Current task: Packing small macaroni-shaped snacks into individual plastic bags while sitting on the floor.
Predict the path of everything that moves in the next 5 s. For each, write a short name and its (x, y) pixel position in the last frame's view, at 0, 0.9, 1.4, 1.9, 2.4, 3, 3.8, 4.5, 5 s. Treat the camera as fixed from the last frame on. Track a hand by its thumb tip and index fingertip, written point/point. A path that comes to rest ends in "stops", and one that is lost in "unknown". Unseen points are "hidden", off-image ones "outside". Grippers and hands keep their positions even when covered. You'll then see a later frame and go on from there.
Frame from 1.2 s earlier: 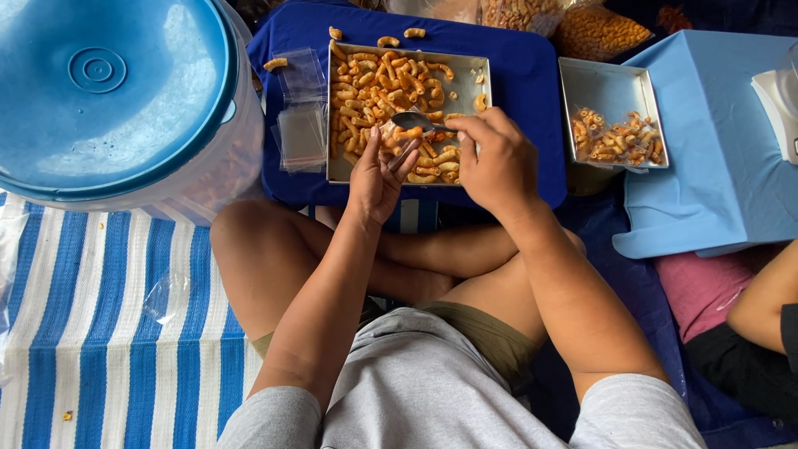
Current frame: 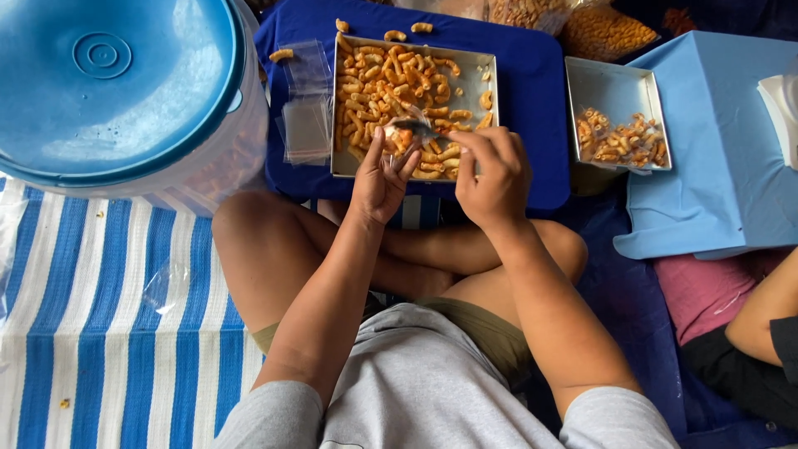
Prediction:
metal spoon: (426, 130) (448, 117) (412, 115) (382, 71) (389, 47) (411, 129) (404, 115) (484, 95) (474, 105)
small clear plastic snack bag: (400, 141) (337, 181) (333, 183) (339, 189) (338, 194) (349, 191) (347, 190) (348, 188) (339, 186)
left hand: (377, 131)/(400, 129) (314, 173)/(340, 171) (310, 177)/(336, 171) (318, 182)/(335, 170) (316, 188)/(336, 176) (327, 188)/(343, 176) (327, 186)/(342, 173) (328, 183)/(344, 172) (315, 182)/(338, 170)
right hand: (469, 145)/(451, 136) (463, 127)/(461, 134) (430, 128)/(427, 132) (406, 88)/(399, 79) (408, 48)/(391, 40) (448, 133)/(435, 129) (429, 119)/(421, 114) (485, 118)/(481, 107) (489, 128)/(483, 116)

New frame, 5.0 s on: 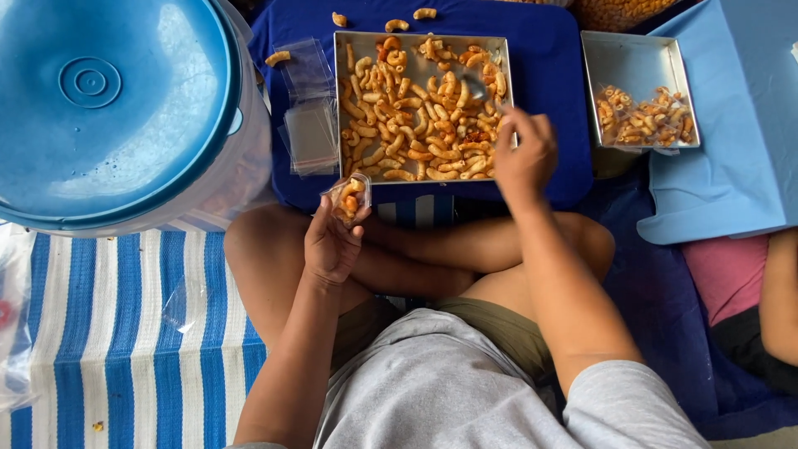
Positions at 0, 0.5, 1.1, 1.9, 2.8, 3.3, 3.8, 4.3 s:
metal spoon: (489, 100) (507, 141) (498, 131) (493, 109) (468, 109) (449, 121) (458, 115) (596, 59)
small clear plastic snack bag: (350, 197) (343, 199) (340, 200) (345, 198) (378, 166) (397, 140) (437, 152) (565, 114)
left hand: (325, 196)/(348, 180) (313, 197)/(342, 180) (303, 199)/(343, 190) (310, 198)/(350, 193) (353, 161)/(367, 155) (371, 143)/(388, 136) (410, 139)/(425, 138) (465, 172)/(470, 164)
right hand: (506, 124)/(500, 112) (529, 161)/(522, 151) (528, 148)/(516, 139) (520, 120)/(510, 116) (502, 116)/(491, 105) (491, 130)/(471, 123) (454, 133)/(459, 145) (584, 92)/(581, 101)

